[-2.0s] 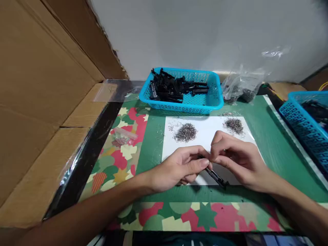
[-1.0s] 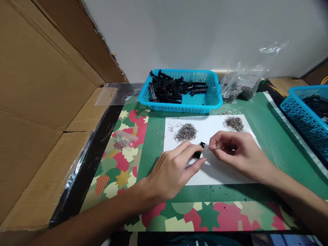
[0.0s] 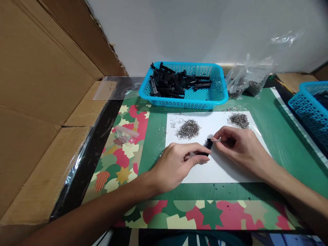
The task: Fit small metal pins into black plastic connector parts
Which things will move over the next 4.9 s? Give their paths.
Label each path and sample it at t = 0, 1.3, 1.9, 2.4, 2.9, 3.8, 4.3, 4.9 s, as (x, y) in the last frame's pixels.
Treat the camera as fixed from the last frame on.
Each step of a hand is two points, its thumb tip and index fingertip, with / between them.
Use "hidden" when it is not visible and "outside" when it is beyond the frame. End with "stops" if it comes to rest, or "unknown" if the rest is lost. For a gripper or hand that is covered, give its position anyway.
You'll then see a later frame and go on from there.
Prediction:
black plastic connector: (206, 147) (209, 150) (208, 150) (208, 148) (208, 149) (205, 143) (204, 137) (205, 140)
thin metal pick tool: (215, 140) (228, 132) (229, 127) (226, 130) (223, 130) (280, 101) (232, 128) (226, 132)
left hand: (206, 159)/(210, 155) (206, 158)/(211, 158) (204, 159)/(210, 159) (207, 159)/(209, 158) (204, 158)/(210, 159) (204, 153)/(205, 151) (203, 148)/(198, 148) (204, 150)/(199, 151)
right hand: (215, 141)/(214, 143) (234, 117)/(222, 134) (213, 133)/(221, 135) (216, 138)/(216, 139) (214, 137)/(216, 142) (276, 88)/(268, 109) (233, 126)/(232, 129) (229, 128)/(231, 132)

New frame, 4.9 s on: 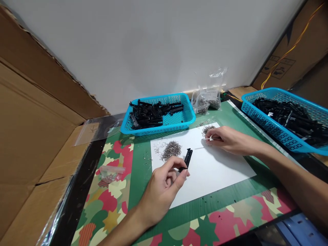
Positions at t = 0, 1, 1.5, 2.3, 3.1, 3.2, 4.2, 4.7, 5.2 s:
black plastic connector: (187, 160) (187, 159) (166, 145) (158, 146) (161, 146) (161, 146) (163, 148) (169, 147) (185, 159)
thin metal pick tool: (205, 147) (204, 148) (207, 140) (190, 175) (188, 173) (189, 172) (196, 162) (198, 160) (204, 174)
left hand: (187, 170)/(185, 171) (187, 170)/(187, 169) (166, 157)/(167, 154) (161, 156)/(163, 153) (163, 156)/(166, 154) (163, 156)/(166, 154) (168, 157)/(171, 156) (173, 160)/(180, 158) (191, 177)/(192, 175)
right hand: (206, 142)/(209, 145) (206, 143)/(210, 145) (205, 141)/(202, 141) (192, 171)/(181, 169) (191, 168)/(181, 166) (190, 168)/(181, 167) (193, 164)/(188, 163) (191, 164)/(193, 166) (194, 173)/(194, 175)

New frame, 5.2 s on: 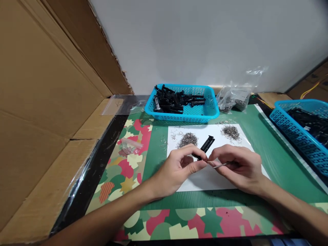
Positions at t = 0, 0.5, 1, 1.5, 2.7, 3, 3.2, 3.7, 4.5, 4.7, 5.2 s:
black plastic connector: (205, 147) (201, 143) (207, 154) (208, 156) (200, 146) (201, 140) (203, 147) (205, 151) (210, 153) (208, 152) (208, 161)
thin metal pick tool: (223, 165) (220, 164) (221, 166) (220, 169) (214, 162) (224, 166) (223, 174) (220, 178) (219, 164) (217, 161) (230, 145)
left hand: (209, 164)/(209, 163) (207, 159)/(204, 160) (212, 167)/(205, 167) (214, 166)/(207, 169) (204, 160)/(203, 162) (201, 155)/(207, 148) (208, 162)/(197, 136) (209, 170)/(203, 142) (203, 156)/(210, 153) (206, 162)/(201, 151) (202, 166)/(203, 162)
right hand: (213, 162)/(211, 163) (212, 160)/(209, 163) (212, 164)/(208, 166) (213, 165)/(207, 167) (211, 160)/(206, 162) (216, 159)/(214, 162) (216, 165)/(210, 164) (215, 167)/(208, 163) (217, 157)/(208, 157) (215, 154)/(207, 154) (223, 142)/(207, 146)

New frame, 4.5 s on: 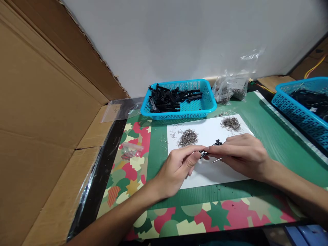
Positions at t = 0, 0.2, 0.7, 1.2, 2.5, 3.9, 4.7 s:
black plastic connector: (209, 148) (207, 148) (208, 156) (204, 162) (203, 159) (297, 93) hidden
thin metal pick tool: (219, 159) (217, 156) (228, 138) (215, 146) (217, 160) hidden hidden
left hand: (201, 153)/(210, 149) (205, 158)/(200, 147) (204, 162)/(203, 158) (204, 162)/(202, 162) (196, 160)/(202, 165) (194, 156)/(203, 159) (195, 169)/(196, 178)
right hand: (216, 152)/(207, 153) (214, 149)/(206, 150) (220, 136)/(206, 141) (203, 150)/(209, 160) (207, 164)/(208, 171) (296, 94)/(297, 99) (185, 103)/(186, 105)

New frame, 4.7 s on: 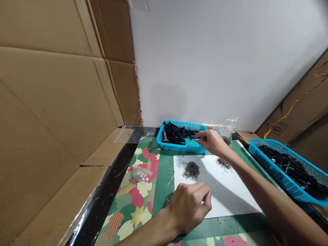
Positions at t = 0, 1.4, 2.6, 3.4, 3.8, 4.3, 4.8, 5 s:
black plastic connector: hidden (209, 174) (211, 177) (211, 174) (215, 180) (208, 171) (209, 181) (210, 181)
thin metal pick tool: hidden (222, 170) (226, 170) (226, 178) (225, 184) (224, 175) (221, 169) (219, 171)
left hand: (205, 195)/(206, 205) (207, 177)/(206, 177) (210, 185)/(215, 178) (216, 186)/(216, 189) (217, 192)/(218, 197) (212, 179)/(210, 185) (212, 184)/(213, 180) (213, 185)/(213, 184)
right hand: (196, 139)/(195, 141) (216, 170)/(215, 173) (220, 174)/(220, 177) (216, 190)/(217, 191) (218, 197)/(219, 199) (214, 183)/(215, 184) (218, 175)/(222, 181) (217, 178)/(221, 183)

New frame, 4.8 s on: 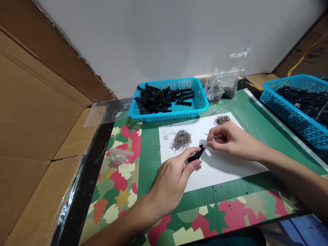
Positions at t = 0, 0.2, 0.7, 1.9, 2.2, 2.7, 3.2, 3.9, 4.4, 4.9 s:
black plastic connector: (196, 154) (197, 154) (197, 155) (198, 156) (198, 156) (199, 157) (201, 157) (199, 157) (229, 193) (171, 133)
thin metal pick tool: (213, 136) (210, 139) (208, 143) (223, 127) (222, 130) (214, 136) (213, 136) (212, 134) (194, 154) (194, 160)
left hand: (199, 159)/(202, 151) (200, 160)/(201, 156) (198, 160)/(201, 157) (199, 164)/(202, 157) (199, 164)/(203, 157) (201, 165)/(203, 157) (200, 165)/(205, 157) (201, 165)/(205, 158) (221, 212)/(234, 209) (177, 145)/(182, 144)
right hand: (208, 145)/(213, 150) (207, 148)/(212, 153) (207, 149)/(213, 153) (216, 115)/(211, 139) (213, 121)/(213, 142) (206, 145)/(209, 148) (207, 148)/(211, 149) (205, 146)/(209, 146) (203, 150)/(198, 152) (199, 155)/(195, 156)

